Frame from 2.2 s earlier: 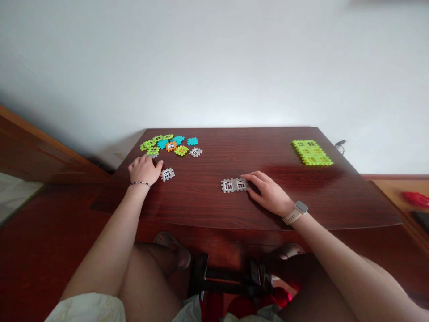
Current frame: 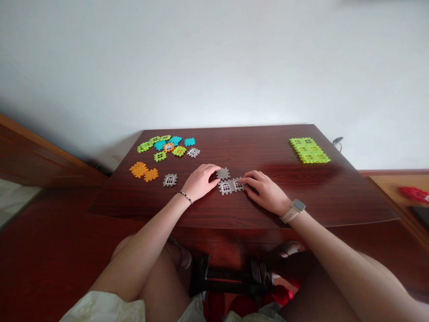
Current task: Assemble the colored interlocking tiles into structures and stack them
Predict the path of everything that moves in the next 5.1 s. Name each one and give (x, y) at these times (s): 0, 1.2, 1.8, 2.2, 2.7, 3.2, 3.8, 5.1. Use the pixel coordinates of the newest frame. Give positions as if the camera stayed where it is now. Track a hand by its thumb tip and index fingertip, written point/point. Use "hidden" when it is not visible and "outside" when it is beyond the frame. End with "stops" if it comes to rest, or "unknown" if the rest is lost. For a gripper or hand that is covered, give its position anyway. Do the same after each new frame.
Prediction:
left hand: (217, 179)/(222, 171) (209, 178)/(225, 178) (213, 181)/(228, 179) (216, 182)/(227, 177) (218, 182)/(228, 177) (222, 185)/(230, 179) (221, 184)/(230, 180) (224, 184)/(227, 170)

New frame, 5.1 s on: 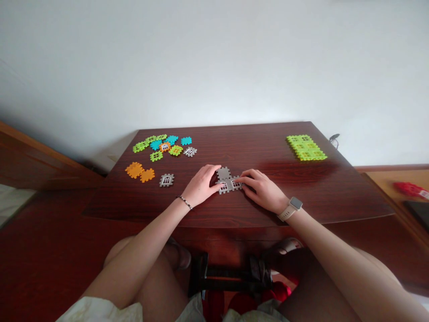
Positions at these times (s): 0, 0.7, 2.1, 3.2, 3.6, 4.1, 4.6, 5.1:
left hand: (222, 183)/(224, 168) (219, 182)/(228, 173) (216, 178)/(223, 172) (214, 176)/(222, 177) (214, 178)/(222, 177) stops

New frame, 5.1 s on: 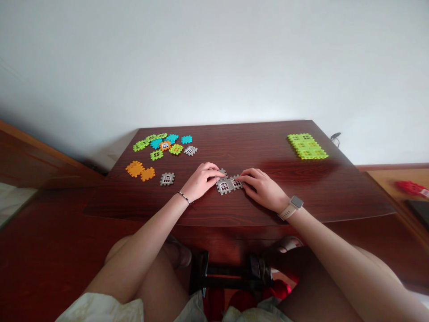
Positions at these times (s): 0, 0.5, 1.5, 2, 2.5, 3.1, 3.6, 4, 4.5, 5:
joined pair of gray window tiles: (229, 184) (230, 184) (230, 183) (229, 185) (228, 184) (230, 183) (231, 184) (233, 190) stops
plain gray tile: (222, 174) (222, 174) (222, 173) (220, 174) (220, 175) (223, 169) (225, 171) (229, 174) (231, 173) (228, 171)
left hand: (217, 178)/(225, 177) (218, 178)/(225, 178) (217, 174)/(222, 163) (219, 178)/(221, 164) (224, 193)/(228, 164) (222, 177)/(222, 165) (226, 179)/(224, 176) (231, 184)/(229, 180) (234, 182)/(233, 180) (231, 181)/(226, 185)
right hand: (245, 186)/(235, 181) (245, 186)/(235, 181) (244, 185)/(236, 178) (244, 186)/(236, 177) (240, 190)/(234, 173) (238, 186)/(234, 178) (235, 184)/(233, 176) (232, 183)/(235, 185) (236, 180)/(235, 182) (233, 178)/(235, 182)

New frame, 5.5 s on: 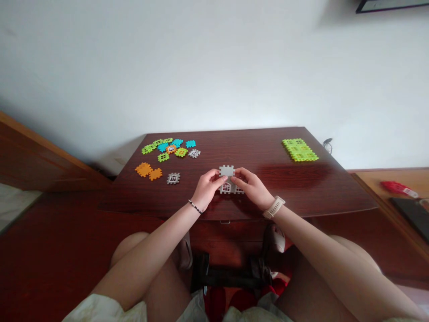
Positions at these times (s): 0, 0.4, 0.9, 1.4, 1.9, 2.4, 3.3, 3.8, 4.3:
joined pair of gray window tiles: (232, 187) (226, 177) (225, 174) (225, 174) (227, 175) (229, 176) (231, 178) stops
plain gray tile: (227, 171) (218, 165) (217, 163) (217, 163) (218, 163) (221, 165) (225, 166) stops
left hand: (228, 177)/(225, 177) (223, 173)/(219, 169) (224, 174)/(222, 168) (224, 173)/(222, 168) (225, 174)/(223, 169) (227, 175)/(225, 168) (221, 178)/(221, 165) (220, 177)/(224, 171) (203, 164)/(202, 157)
right hand: (230, 178)/(230, 177) (232, 179)/(232, 173) (232, 175)/(233, 169) (235, 171)/(235, 168) (233, 175)/(233, 168) (232, 176)/(231, 167) (235, 183)/(230, 169) (235, 184)/(229, 173) (239, 182)/(233, 172)

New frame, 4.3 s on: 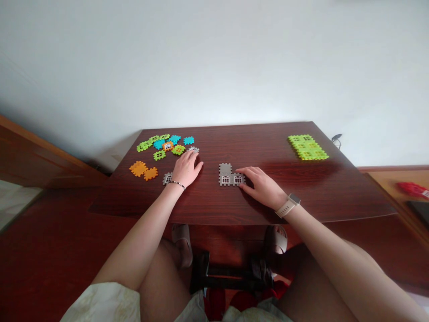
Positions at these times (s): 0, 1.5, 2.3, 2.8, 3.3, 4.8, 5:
gray tile with white window: (193, 150) (214, 162) (230, 175) (226, 170) (229, 175) (232, 184) (231, 186)
left hand: (202, 163)/(200, 155) (216, 169)/(215, 151) (227, 182)/(233, 165) (223, 179)/(226, 160) (226, 182)/(231, 164) (220, 184)/(228, 176) (220, 182)/(229, 175)
right hand: (241, 184)/(234, 173) (239, 177)/(234, 166) (239, 173)/(236, 170) (236, 179)/(237, 157) (233, 186)/(232, 164) (238, 191)/(232, 179) (237, 193)/(231, 182)

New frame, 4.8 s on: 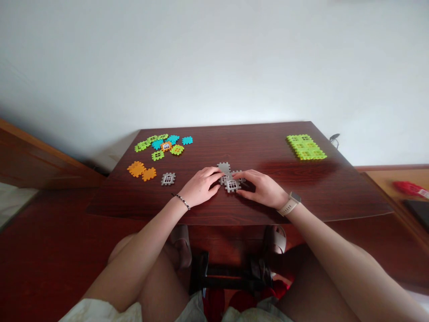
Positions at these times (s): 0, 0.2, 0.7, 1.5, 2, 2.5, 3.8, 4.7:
right hand: (238, 192)/(231, 179) (237, 193)/(230, 183) (235, 195)/(228, 186) (234, 194)/(228, 189) (235, 195)/(229, 188) (240, 193)/(234, 185) stops

